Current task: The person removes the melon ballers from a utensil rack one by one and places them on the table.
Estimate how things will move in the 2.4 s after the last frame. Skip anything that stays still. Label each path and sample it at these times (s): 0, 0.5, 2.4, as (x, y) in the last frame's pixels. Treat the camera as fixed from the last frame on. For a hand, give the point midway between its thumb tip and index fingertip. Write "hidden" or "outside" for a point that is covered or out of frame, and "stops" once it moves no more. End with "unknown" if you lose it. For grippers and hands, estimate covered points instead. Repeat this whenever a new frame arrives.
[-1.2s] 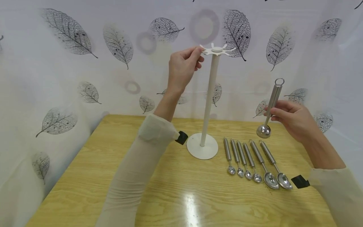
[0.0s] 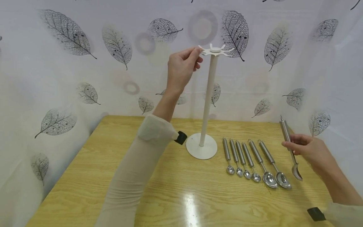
large steel melon baller: (291, 150) (293, 160) hidden
right hand: (283, 143) (287, 151) unknown

